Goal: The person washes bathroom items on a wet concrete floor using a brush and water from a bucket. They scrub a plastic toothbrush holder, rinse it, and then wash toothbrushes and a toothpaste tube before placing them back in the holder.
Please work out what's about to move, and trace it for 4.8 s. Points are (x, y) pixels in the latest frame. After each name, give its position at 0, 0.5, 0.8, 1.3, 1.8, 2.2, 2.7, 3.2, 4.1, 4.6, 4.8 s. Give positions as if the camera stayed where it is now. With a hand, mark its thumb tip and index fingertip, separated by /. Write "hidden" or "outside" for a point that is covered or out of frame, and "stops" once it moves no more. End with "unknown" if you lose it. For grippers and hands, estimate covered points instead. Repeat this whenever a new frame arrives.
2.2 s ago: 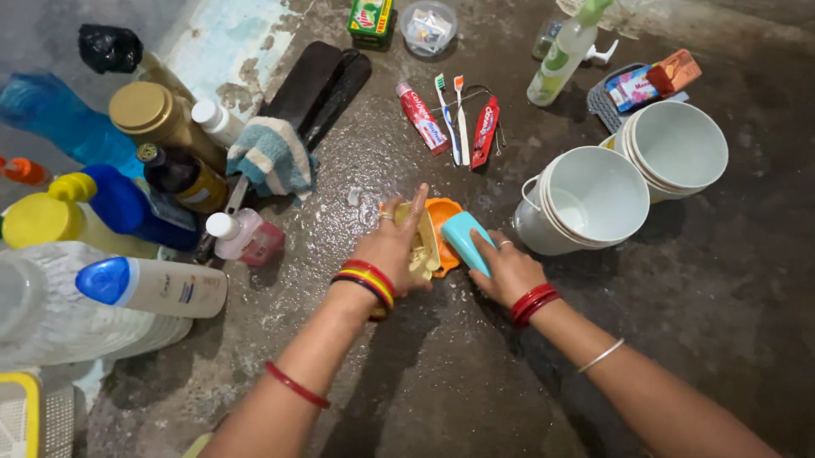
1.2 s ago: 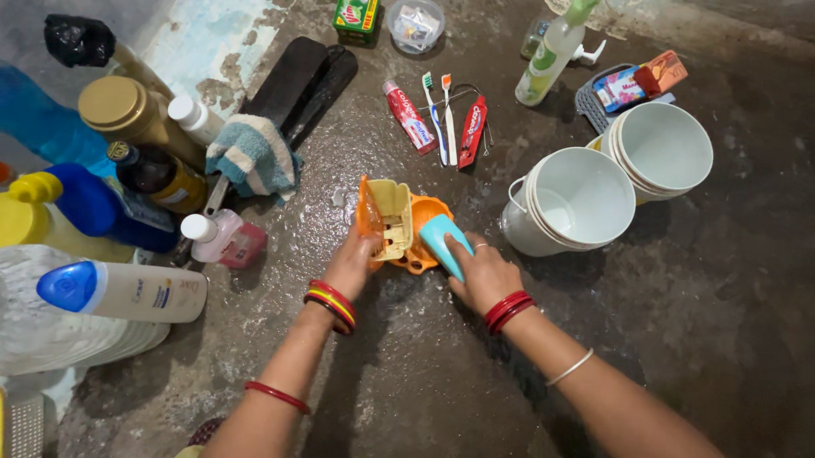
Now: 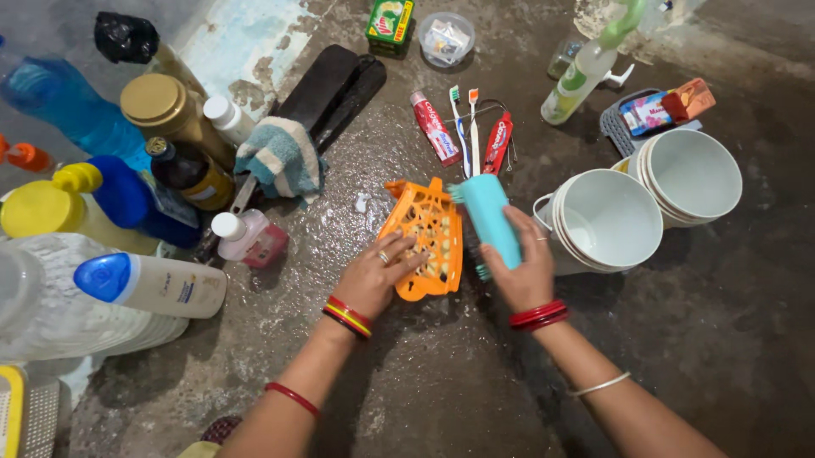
orange and yellow toothbrush holder: (425, 238) (407, 232) (417, 249) (403, 234) (411, 212) (409, 210) (402, 208) (417, 220) (446, 207) (382, 205) (412, 260)
turquoise scrub brush: (488, 221) (433, 217) (474, 210) (478, 221) (466, 235) (464, 235) (441, 222) (484, 221) (418, 224) (478, 259) (477, 272)
left hand: (395, 270)/(425, 254) (404, 265)/(418, 253) (380, 304)/(402, 284) (439, 259)/(356, 210) (420, 267)/(377, 212) (418, 261)/(375, 212) (419, 256)/(374, 207) (394, 221)/(365, 198) (390, 222)/(398, 202) (408, 220)/(406, 217) (430, 239)/(425, 231)
right hand: (483, 249)/(504, 212) (437, 248)/(443, 203) (476, 234)/(492, 196) (488, 244)/(500, 204) (478, 262)/(476, 216) (466, 263)/(460, 214) (455, 260)/(456, 213) (488, 245)/(502, 205) (433, 258)/(444, 210) (483, 270)/(500, 248) (474, 282)/(491, 256)

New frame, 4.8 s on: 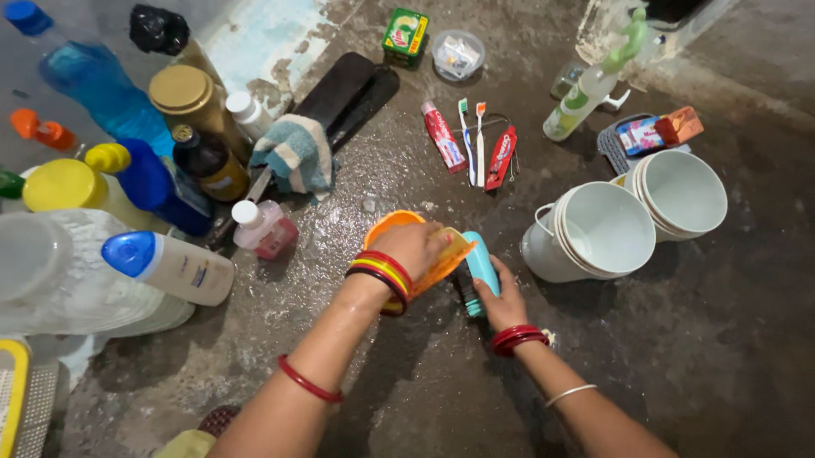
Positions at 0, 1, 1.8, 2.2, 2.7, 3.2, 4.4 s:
orange and yellow toothbrush holder: (427, 252) (447, 238) (438, 239) (454, 249) (453, 238) (441, 235) (441, 216)
small white bucket: (592, 233) (589, 231) (620, 314) (572, 235) (573, 235) (606, 256) (606, 256)
left hand: (446, 232)/(439, 226) (423, 233)/(425, 215) (482, 211)/(484, 206) (456, 212)/(454, 208) (429, 212)/(448, 197) (397, 245)/(382, 215) (378, 206)/(378, 178)
right hand: (478, 280)/(494, 257) (569, 279)/(577, 247) (531, 319)/(496, 275) (572, 283)/(531, 242) (557, 276)/(555, 254) (477, 263)/(509, 212) (484, 239)/(480, 237)

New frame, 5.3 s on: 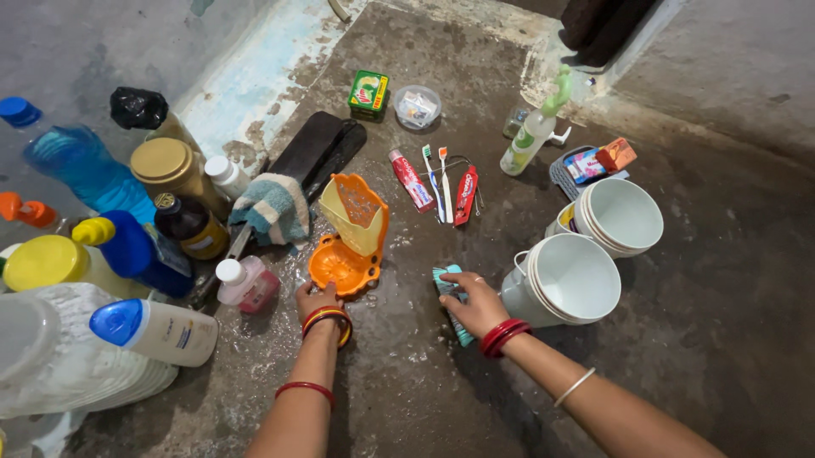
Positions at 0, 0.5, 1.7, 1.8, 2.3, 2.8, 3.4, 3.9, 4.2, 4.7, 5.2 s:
turquoise scrub brush: (453, 303) (484, 300) stops
small white bucket: (564, 280) (570, 277) (769, 246) outside outside outside outside outside outside (533, 243) (516, 217)
left hand: (333, 284)/(314, 283) (398, 290)/(378, 286) (762, 247)/(753, 197) outside/(812, 202) outside outside outside outside (783, 227)/(756, 228) (507, 209)/(503, 197) (485, 193)/(483, 179)
right hand: (444, 298)/(444, 276) (531, 323)/(518, 277) outside outside outside outside outside outside outside (587, 256)/(579, 245) (556, 227)/(544, 214)

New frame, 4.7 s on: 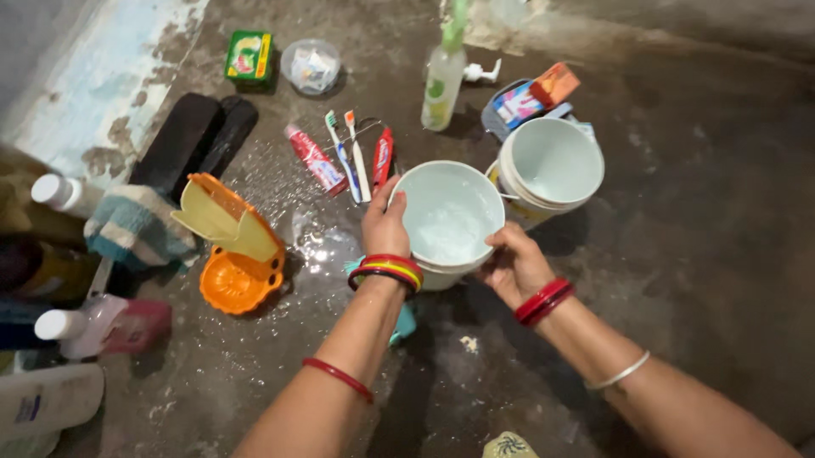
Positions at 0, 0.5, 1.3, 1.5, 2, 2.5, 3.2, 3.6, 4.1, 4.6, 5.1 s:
small white bucket: (446, 223) (429, 195) (443, 206) stops
dark red toothpaste tube: (383, 158) (383, 158) (383, 158) (383, 158) (374, 152) (358, 202) (389, 192) (457, 243) (445, 138) (439, 183) (449, 161)
red and white Colgate toothpaste tube: (315, 159) (315, 159) (315, 159) (315, 159) (345, 142) (344, 172) (345, 184) stops
blue and white toothbrush with green bristles: (343, 155) (343, 155) (343, 155) (343, 155) (362, 137) (359, 181) (356, 206) (353, 221) stops
white toothbrush with orange bristles: (358, 155) (358, 155) (358, 155) (358, 155) (371, 134) (371, 177) (375, 197) (377, 209) stops
left hand: (402, 192)/(401, 176) (379, 176)/(377, 158) (356, 153)/(335, 153) (382, 150)/(328, 123) (384, 177)/(363, 144) (359, 210)/(345, 196) (354, 149)/(369, 142) (444, 188)/(431, 182) (452, 157)/(425, 113) (432, 213)/(426, 204) (459, 189)/(448, 161)
right hand: (493, 236)/(486, 223) (461, 204)/(451, 189) (402, 207)/(401, 185) (399, 206)/(399, 173) (396, 204)/(398, 172) (398, 202)/(400, 180) (452, 146)/(438, 158) (442, 166)/(436, 170) (458, 124)/(459, 104) (441, 191)/(442, 178) (446, 174)/(448, 158)

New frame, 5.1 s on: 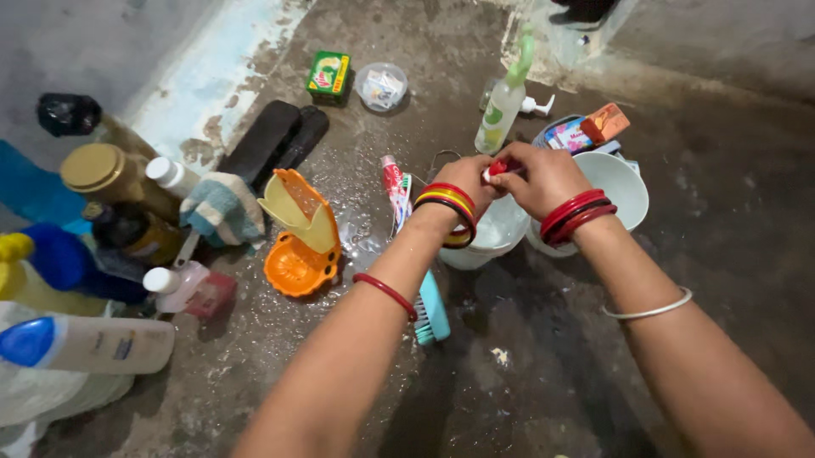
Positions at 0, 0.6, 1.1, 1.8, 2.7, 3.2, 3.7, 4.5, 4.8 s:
dark red toothpaste tube: (498, 168) (401, 192) (323, 184) (331, 232) stops
left hand: (505, 194)/(496, 168) (362, 226)/(369, 209) (289, 244)/(291, 229) (293, 238)/(292, 221) (318, 210)/(314, 189) (417, 212)/(418, 196) (401, 213)/(394, 203) (488, 205)/(483, 198) (468, 243)/(468, 236)
right hand: (496, 178)/(499, 164) (413, 182)/(425, 160) (328, 173)/(345, 155) (321, 197)/(320, 173) (385, 193)/(386, 171) (431, 203)/(440, 181) (436, 200)/(448, 193) (508, 177)/(498, 177) (468, 200)/(474, 200)

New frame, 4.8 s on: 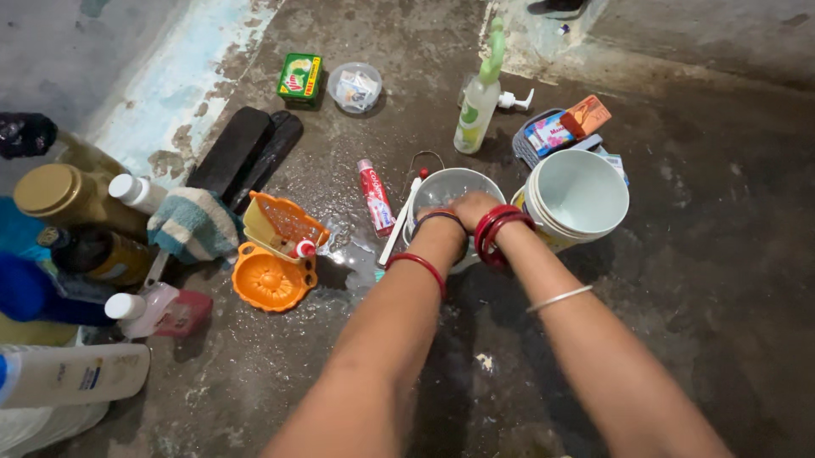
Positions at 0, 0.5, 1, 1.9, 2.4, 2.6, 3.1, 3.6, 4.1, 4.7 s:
blue and white toothbrush with green bristles: hidden (403, 203) (459, 192) (386, 207) (292, 189) (282, 200) (298, 234) (313, 235) stops
metal tongue cleaner: hidden hidden hidden (346, 143) (252, 132) (245, 127) (250, 167) (239, 180) (250, 190) (263, 203)
left hand: (449, 251)/(449, 242) (444, 226)/(447, 213) (450, 214)/(445, 205) (386, 158)/(396, 163) (260, 174)/(269, 172) (248, 189)/(257, 187) (262, 216)/(268, 213) (249, 229)/(253, 223) (295, 209)/(294, 192) (407, 207)/(408, 195)
right hand: (449, 204)/(457, 203) (467, 179)/(462, 175) (501, 166)/(524, 150) (428, 164)/(447, 132) (340, 154)/(344, 120) (316, 177)/(319, 149) (313, 213)/(313, 182) (305, 222)/(305, 194) (368, 199)/(356, 177) (434, 203)/(434, 197)

